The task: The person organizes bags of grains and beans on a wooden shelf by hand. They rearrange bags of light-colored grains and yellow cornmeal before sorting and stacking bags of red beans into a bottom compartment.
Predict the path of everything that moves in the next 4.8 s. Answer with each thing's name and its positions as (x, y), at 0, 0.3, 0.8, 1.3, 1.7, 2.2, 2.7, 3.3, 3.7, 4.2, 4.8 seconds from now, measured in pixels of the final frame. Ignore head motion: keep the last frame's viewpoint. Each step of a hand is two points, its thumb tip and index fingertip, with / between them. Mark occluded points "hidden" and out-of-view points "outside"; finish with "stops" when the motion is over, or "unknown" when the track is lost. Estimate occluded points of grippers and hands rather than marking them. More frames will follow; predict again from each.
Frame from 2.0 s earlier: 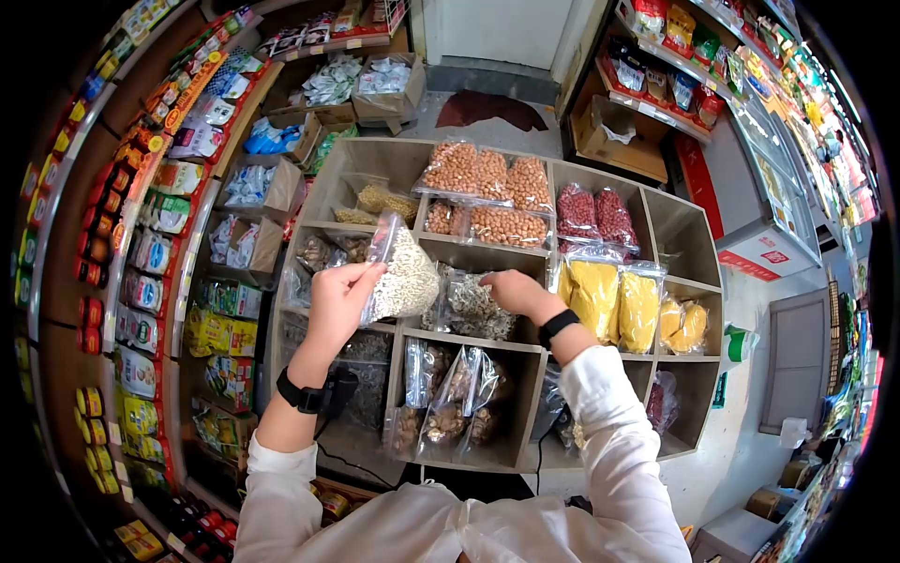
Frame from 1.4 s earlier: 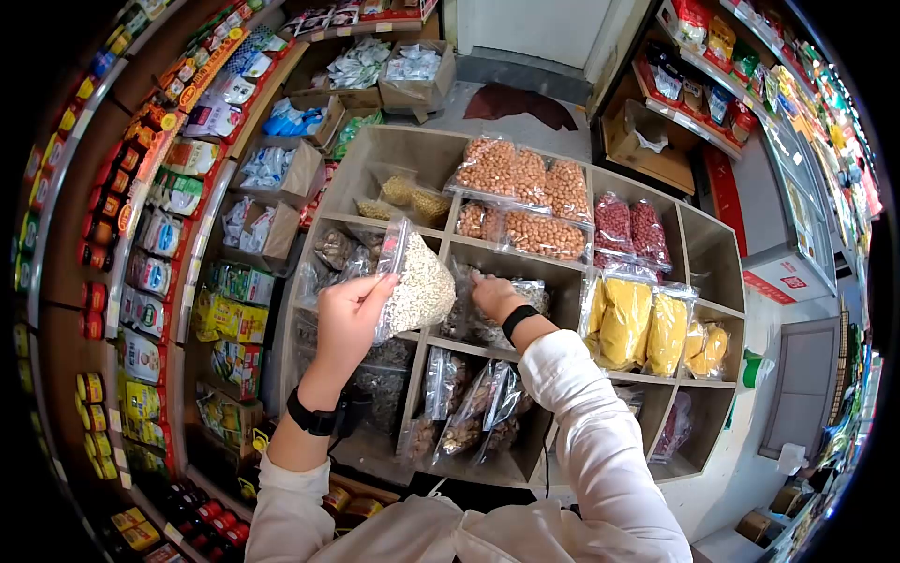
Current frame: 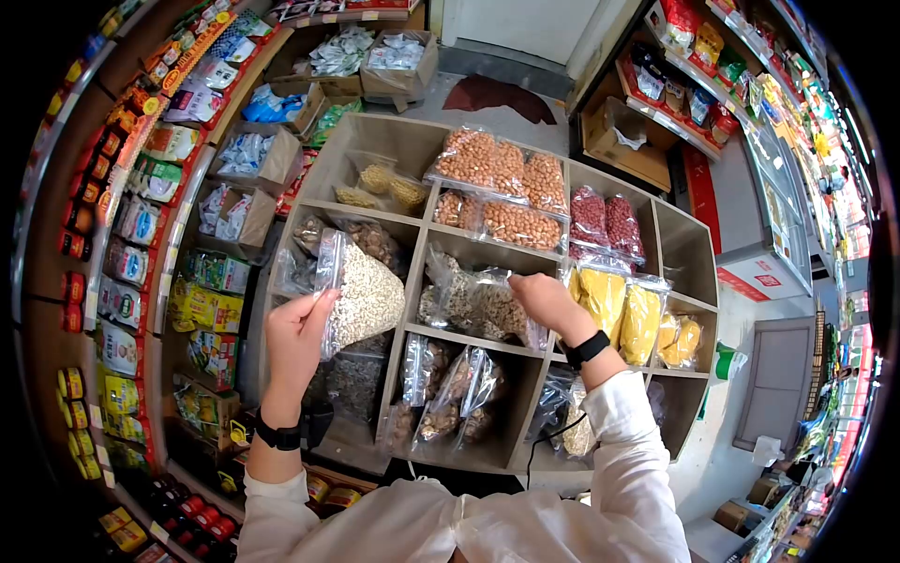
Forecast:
clear bag of white grains: (363, 293) (370, 295) (366, 298) (366, 297) (362, 293) (376, 290) (391, 283) (450, 279) (435, 290) (434, 283) (435, 283)
clear bag of speckled pale grains: (502, 310) (520, 311) (535, 302) stops
clear bag of speckled pale grains: (464, 300) (464, 300) (464, 300) (471, 285) (476, 297) (474, 303) (503, 286) stops
clear bag of pale grains: (436, 293) (436, 293) (436, 293) (436, 293) (436, 293) (436, 293) (447, 294) (480, 300) (468, 295) (466, 288) (460, 293)
left hand: (330, 291)/(331, 298) (342, 294)/(342, 298) (341, 298)/(339, 308) (340, 299)/(335, 311) (335, 296)/(336, 299) (349, 291)/(346, 301) (366, 285)/(367, 283) (446, 269)/(436, 278) (433, 284)/(427, 292) (428, 291)/(429, 291) (439, 298)/(434, 295)
right hand: (525, 285)/(520, 285) (530, 274)/(529, 276) (516, 275)/(515, 274) (435, 292)/(436, 292) (502, 290)/(503, 289) (508, 291)/(508, 284) (433, 272)/(438, 266) (479, 296)/(489, 301) (468, 299)/(473, 299) (456, 300)/(460, 302) (483, 312)/(503, 300)

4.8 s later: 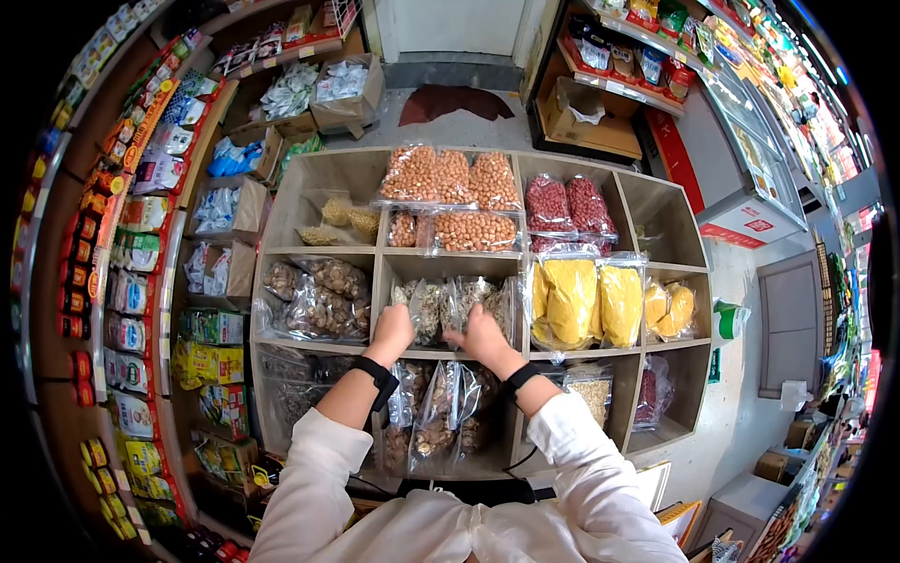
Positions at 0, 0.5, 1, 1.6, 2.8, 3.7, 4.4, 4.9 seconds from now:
clear bag of speckled pale grains: (502, 307) (502, 307) (499, 308) (505, 303) (485, 305) (484, 309) (482, 314) (486, 320)
clear bag of speckled pale grains: (470, 300) (467, 305) (467, 305) (467, 305) (450, 298) (448, 311) stops
left hand: (410, 319)/(405, 317) (394, 320)/(396, 318) (397, 322)/(401, 310) (509, 320)/(502, 302) (471, 315)/(474, 293) (415, 326)/(399, 328) (390, 326)/(389, 327) (408, 348)/(406, 334)
right hand: (452, 326)/(472, 309) (430, 322)/(436, 327) (501, 327)/(512, 323) (507, 332)/(524, 320) (475, 345)/(469, 335) (459, 337)/(463, 337) (463, 352)/(465, 351) (536, 413)/(534, 402)

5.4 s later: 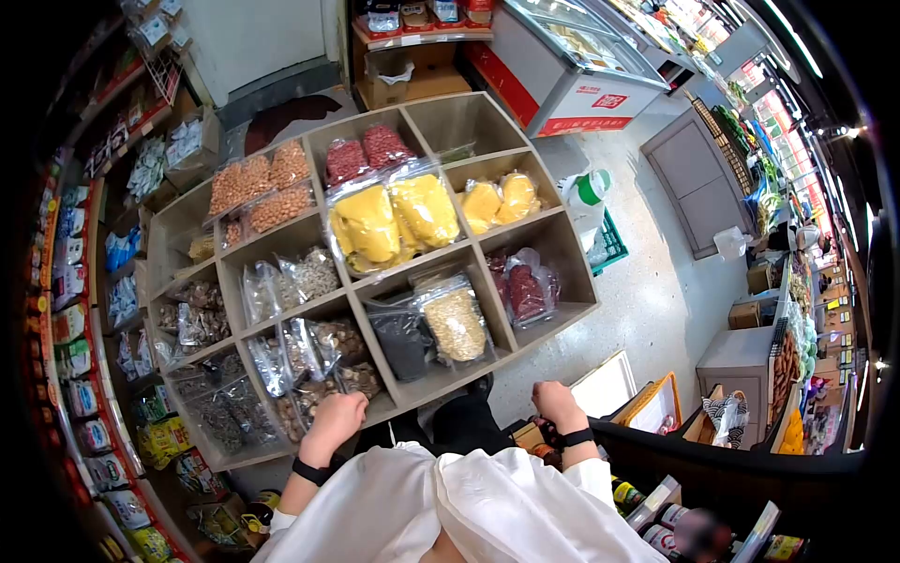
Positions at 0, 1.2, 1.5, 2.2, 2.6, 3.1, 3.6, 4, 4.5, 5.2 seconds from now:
zip bag of red beans: (525, 291) (525, 291) (525, 291) (525, 291) (525, 291) (521, 291) (539, 277) (560, 260) (559, 247) (491, 262)
empty translucent plastic bag: (541, 279) (541, 279) (541, 279) (537, 257) (543, 253) (552, 246) stops
left hand: (362, 400)/(363, 404) (500, 313)/(501, 311) (507, 312)/(504, 310) (521, 305)/(520, 305) (503, 321)/(502, 320) (502, 319)/(501, 319) (518, 311)/(512, 310) (561, 294)/(538, 256) (575, 270)/(555, 246) (511, 279)/(483, 263)
right hand: (535, 392)/(539, 391) (596, 313)/(595, 313) (590, 290)/(588, 290) (536, 279)/(539, 275) (550, 272)/(549, 275) (536, 316)/(544, 307) (543, 267)/(554, 267) (584, 237)/(596, 241) (597, 197)/(599, 218) (528, 292)/(514, 269)

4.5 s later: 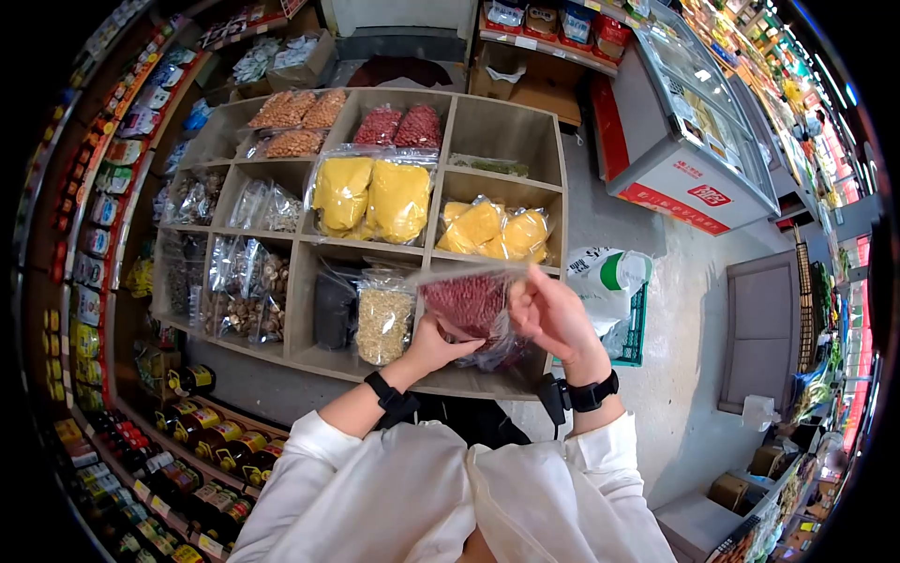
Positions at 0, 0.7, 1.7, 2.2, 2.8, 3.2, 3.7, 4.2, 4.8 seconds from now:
zip bag of red beans: (465, 303) (413, 281) (376, 305) (398, 306) (435, 315) (474, 330) (496, 314) (505, 300) (481, 298)
empty translucent plastic bag: (495, 349) (495, 349) (482, 326) (558, 326) (570, 337) (525, 350) (585, 339) (613, 343) (613, 343)
left hand: (481, 341)/(473, 301) (408, 308)/(400, 277) (376, 325)/(366, 288) (400, 325)/(389, 290) (435, 334)/(430, 303) (473, 352)/(475, 316) (502, 332)/(496, 294) (523, 315)/(510, 281) (495, 315)/(477, 278)
right hand: (534, 265)/(515, 292) (420, 332)/(424, 301) (519, 312)/(516, 312) (607, 331)/(606, 324) (614, 355)/(616, 348) (577, 350)/(577, 340) (625, 355)/(630, 347) (644, 366)/(647, 364) (630, 335)/(625, 329)

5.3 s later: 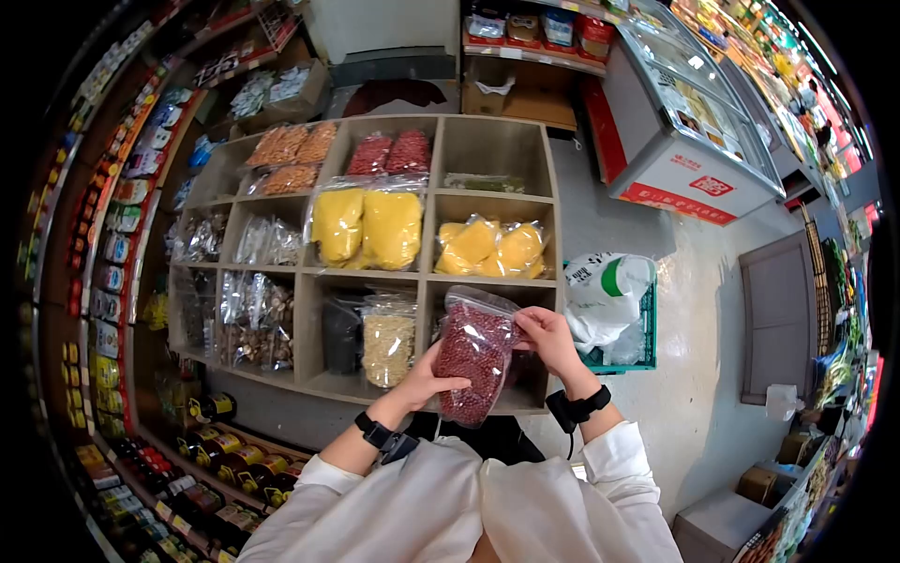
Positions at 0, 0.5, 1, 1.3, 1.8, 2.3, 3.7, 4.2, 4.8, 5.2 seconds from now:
zip bag of red beans: (474, 355) (402, 311) (398, 259) (406, 265) (408, 259) (406, 263) (412, 268) stops
zip bag of red beans: (470, 352) (470, 352) (470, 352) (470, 352) (470, 352) (478, 352) (468, 349) (490, 348) (476, 329) (473, 323)
left hand: (468, 382)/(463, 333) (414, 333)/(401, 307) (415, 284)/(401, 274) (411, 292)/(401, 287) (410, 286)/(404, 279) (407, 294)/(405, 287) (434, 370)/(429, 357) (470, 349)/(473, 337) (444, 285)/(445, 288) (461, 332)/(456, 315)
right hand: (519, 313)/(511, 315) (457, 259)/(455, 263) (423, 283)/(443, 241) (463, 274)/(469, 252) (517, 324)/(512, 322) (493, 353)/(489, 351) (477, 346)/(476, 355) (520, 341)/(519, 343) (492, 364)/(487, 322) (481, 352)/(481, 322)

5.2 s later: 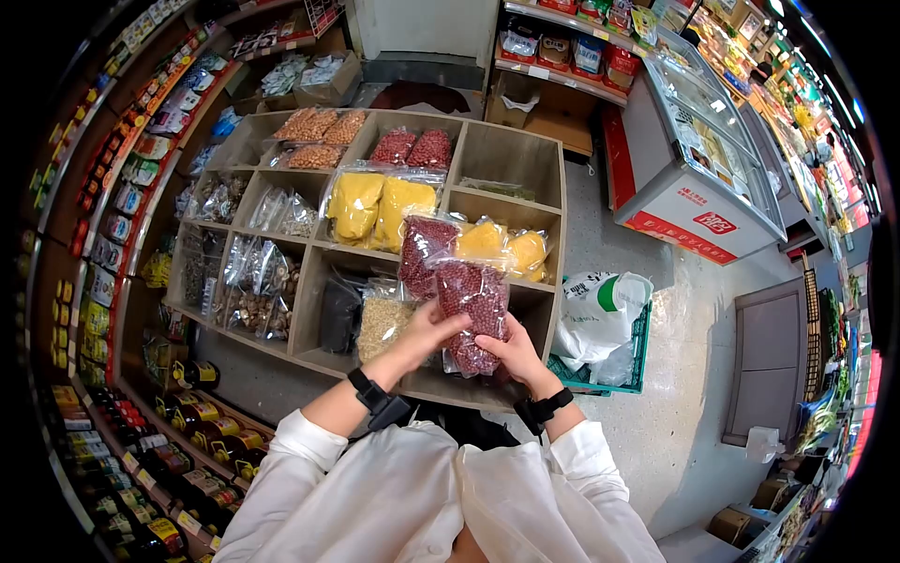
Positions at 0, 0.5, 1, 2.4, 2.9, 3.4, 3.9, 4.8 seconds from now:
zip bag of red beans: (426, 252) (426, 252) (378, 221) (377, 231) stops
zip bag of red beans: (472, 312) (460, 285) (428, 256) stops
zip bag of red beans: (422, 286) (422, 286) (422, 286) (450, 334) (455, 330) (460, 339) (459, 344) hidden
zip bag of red beans: (481, 308) (481, 308) (481, 308) (481, 308) (481, 308) (481, 308) (485, 316) (499, 296)
left hand: (463, 312)/(459, 298) (458, 307)/(442, 271) (372, 235)/(360, 215) (381, 307)/(380, 296) (454, 356)/(448, 346) (449, 358)/(440, 350) (444, 355)/(444, 353) (483, 336)/(482, 332)
right hand: (479, 334)/(482, 308) (464, 328)/(473, 288) (454, 283)/(465, 260) (466, 332)/(466, 333) (446, 351)/(441, 351) (491, 359)/(490, 358) (498, 348)/(498, 352) (552, 299)/(551, 284)

